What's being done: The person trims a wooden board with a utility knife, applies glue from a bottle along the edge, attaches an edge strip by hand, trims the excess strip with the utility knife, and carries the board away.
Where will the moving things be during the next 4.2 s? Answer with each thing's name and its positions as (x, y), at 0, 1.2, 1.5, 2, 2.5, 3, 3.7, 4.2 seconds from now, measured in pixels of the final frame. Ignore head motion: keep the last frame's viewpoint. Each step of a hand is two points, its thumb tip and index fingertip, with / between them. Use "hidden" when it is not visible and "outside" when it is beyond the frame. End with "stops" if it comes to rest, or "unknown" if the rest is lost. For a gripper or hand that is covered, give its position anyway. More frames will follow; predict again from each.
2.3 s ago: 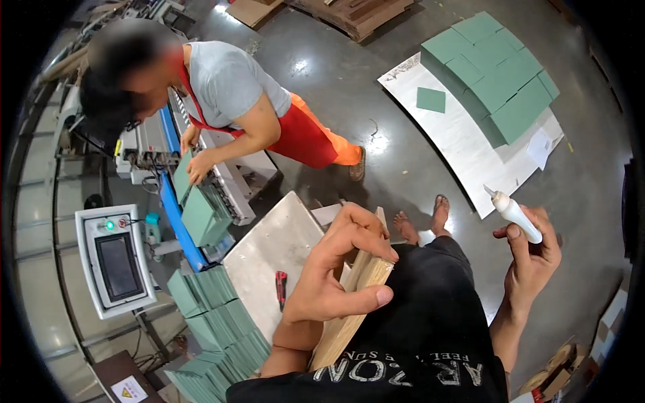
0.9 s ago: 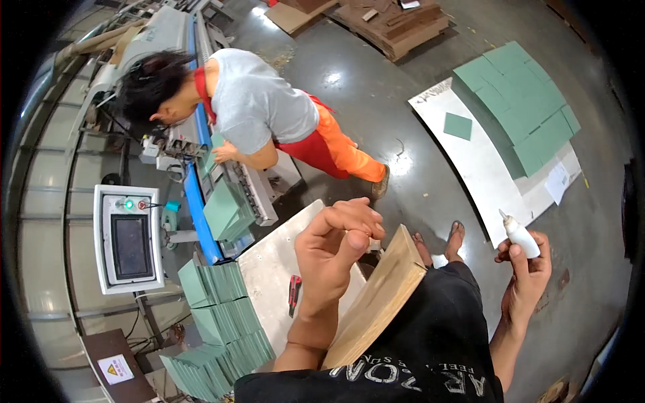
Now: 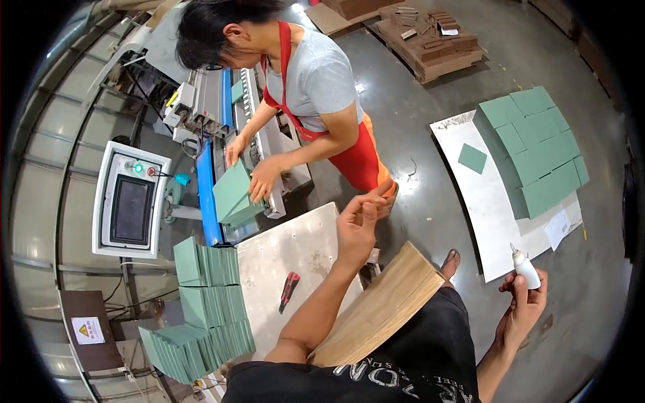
light wooden board: (378, 307) (381, 305) (374, 303) (383, 316) (384, 316) (392, 318) (397, 312) (422, 282)
small white glue bottle: (525, 269) (534, 268) (528, 266) (527, 274) (527, 277) (525, 276) (522, 277) (512, 274)
left hand: (368, 202)/(381, 195) (365, 159)/(375, 166) (413, 277)/(423, 206) (419, 298)/(435, 219) (422, 298)/(406, 189) (429, 290)/(356, 167) (412, 294)/(405, 203) (408, 305)/(380, 196)
right hand: (521, 273)/(522, 270) (529, 271)/(531, 266) (524, 270)/(525, 266) (522, 276)/(524, 272) (523, 279)/(526, 276) (520, 281)/(522, 276) (519, 280)/(519, 274) (506, 275)/(506, 268)

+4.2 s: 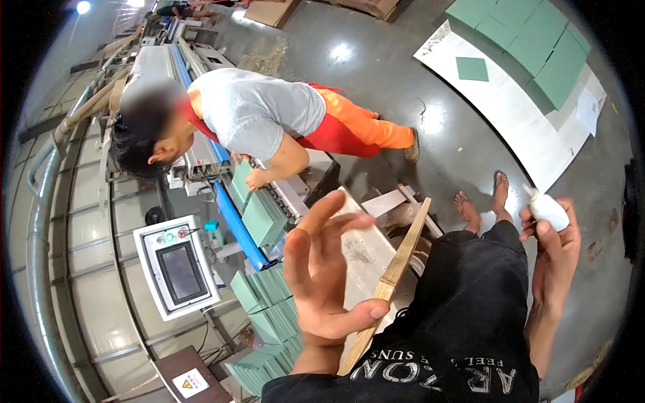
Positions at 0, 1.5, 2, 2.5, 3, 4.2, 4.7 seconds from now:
light wooden board: (385, 290) (323, 360) (342, 342) (347, 341) stops
small white glue bottle: (547, 210) (365, 230) (381, 197) (375, 192) (392, 199) (389, 191) (374, 190)
left hand: (394, 306)/(276, 227) (395, 258)/(339, 257) (401, 239)/(359, 267) (405, 235)/(367, 269) (402, 234)/(368, 272) (402, 228)/(369, 272) (405, 229)/(374, 275)
right hand: (538, 217)/(539, 202) (379, 240)/(374, 232) (389, 218)/(380, 207) (385, 209)/(374, 199) (393, 219)/(386, 206) (391, 211)/(387, 199) (380, 208)/(378, 198)

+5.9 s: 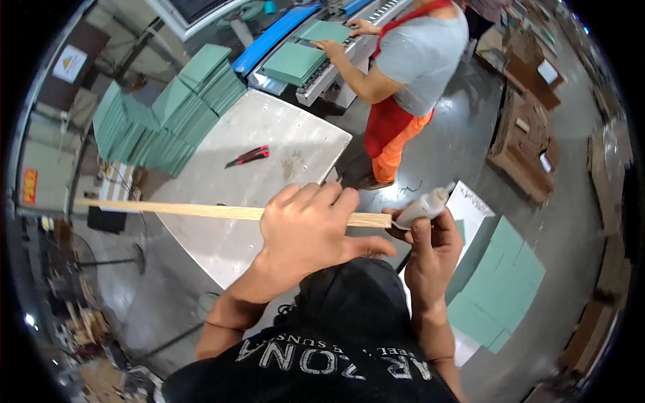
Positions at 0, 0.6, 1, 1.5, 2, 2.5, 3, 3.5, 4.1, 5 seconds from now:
light wooden board: (252, 214) (266, 228) (278, 226) (284, 230) (295, 215) (247, 241) (270, 226) (228, 234) (209, 228) (235, 229)
small white glue bottle: (424, 208) (590, 258) (583, 270) (451, 177) (320, 154) (345, 165) (373, 165) hidden hidden hidden
red and black utility knife: (249, 156) (249, 156) (249, 156) (249, 156) (249, 156) (249, 156) (249, 156) (249, 156) (249, 156) (321, 134)
left hand: (386, 247)/(347, 205) (364, 209)/(347, 218) (366, 215)/(350, 203) (369, 241)/(345, 243) (369, 268)/(309, 225) (369, 241)/(326, 208) (343, 230)/(296, 209) (367, 239)/(321, 200) (380, 221)/(366, 217) (368, 222)/(346, 181)
right hand: (418, 219)/(411, 200) (416, 220)/(403, 208) (422, 220)/(414, 212) (357, 177)/(359, 165) (295, 162)/(292, 158) (326, 166)/(325, 142) (343, 208)/(338, 214) (358, 219)/(354, 215) (319, 186)/(324, 192) (307, 121)/(294, 115)

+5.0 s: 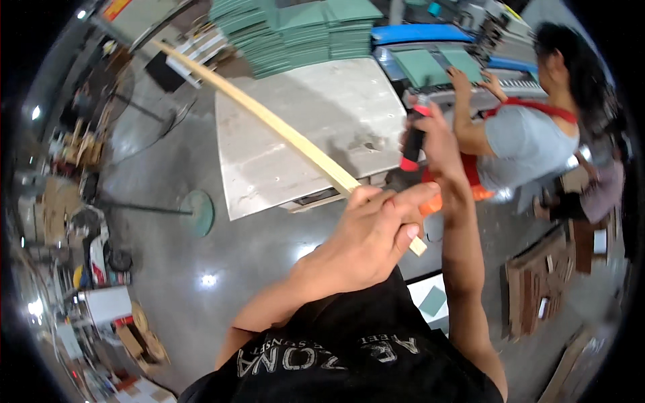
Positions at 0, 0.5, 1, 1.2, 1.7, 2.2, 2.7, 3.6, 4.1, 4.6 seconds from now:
light wooden board: (307, 149) (324, 162) (326, 158) (327, 160) (331, 162) (329, 163) (334, 163) (330, 161) (320, 156) (321, 159)
red and black utility knife: (414, 139) (440, 278) (452, 261) (438, 271) (446, 257) (431, 275) (438, 257) (443, 260) (460, 273) (452, 250)
left hand: (414, 232)/(428, 187) (420, 259)/(433, 196) (423, 247)/(429, 190) (419, 246)/(424, 190) (415, 238)/(421, 185) stops
right hand: (416, 120)/(408, 107) (448, 263)/(452, 247) (437, 246)/(442, 228) (431, 250)/(434, 236) (437, 243)/(436, 229) (430, 253)/(432, 238) (426, 244)/(434, 231) (434, 249)/(436, 232) (434, 260)/(434, 242) (433, 247)/(433, 226)

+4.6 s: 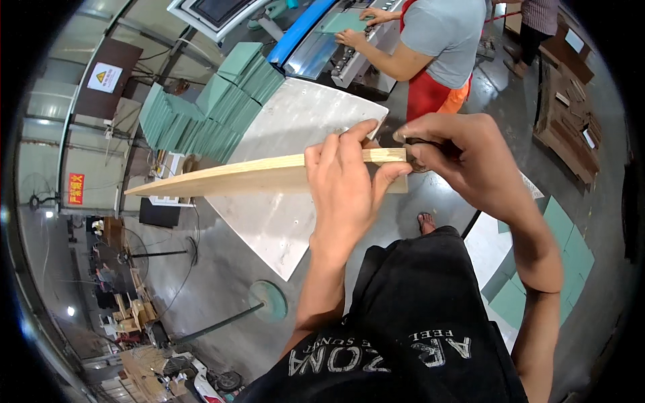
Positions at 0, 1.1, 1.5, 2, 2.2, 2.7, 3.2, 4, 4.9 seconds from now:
light wooden board: (280, 174) (278, 173) (281, 174) (278, 178) (276, 176) (275, 179) (266, 182) (267, 186) (272, 178)
red and black utility knife: (443, 148) (453, 158) (453, 161) (466, 163) (455, 164) (461, 174) (442, 159) (446, 165) (468, 254)
left hand: (409, 169)/(369, 122) (406, 170)/(364, 122) (405, 168)/(366, 123) (401, 173)/(363, 127) (404, 175)/(364, 125) (406, 176)/(370, 122) (415, 174)/(380, 119) (417, 180)/(386, 126) (405, 181)/(390, 147)
right hand: (422, 160)/(403, 144) (420, 151)/(410, 142) (422, 162)/(410, 151) (419, 172)/(407, 159) (420, 164)/(405, 156) (433, 171)/(416, 162) (418, 172)/(413, 154) (430, 174)/(422, 155) (477, 209)/(465, 222)

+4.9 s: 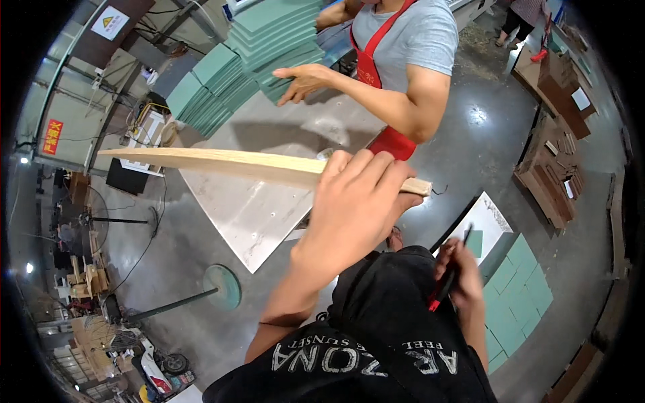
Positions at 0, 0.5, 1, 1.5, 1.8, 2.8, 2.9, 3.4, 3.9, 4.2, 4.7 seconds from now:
light wooden board: (277, 169) (283, 175) (292, 186) (293, 187) (295, 188) (289, 188) (284, 185) (277, 169) (280, 163) (278, 166) (288, 168)
red and black utility knife: (446, 277) (461, 278) (421, 278) (420, 278) (422, 279) (467, 276) (453, 253) (445, 215) (483, 200) (481, 213) (446, 201)
left hand: (413, 202)/(409, 167) (419, 258)/(411, 198) (401, 265)/(402, 217) (407, 265)/(404, 219) (403, 259)/(398, 222) (404, 250)/(402, 213) (401, 248)/(398, 212) (414, 214)/(393, 188) (419, 203)/(392, 174) (415, 203)/(391, 177) (409, 204)/(383, 177)
right hand: (462, 238)/(448, 247) (440, 270)/(458, 245) (413, 278)/(426, 271) (410, 273)/(424, 271) (412, 275)/(425, 276) (440, 256)/(459, 250) (418, 237)/(434, 228) (444, 199)/(441, 185) (438, 201)/(431, 188) (436, 210)/(428, 195) (429, 195)/(426, 177)

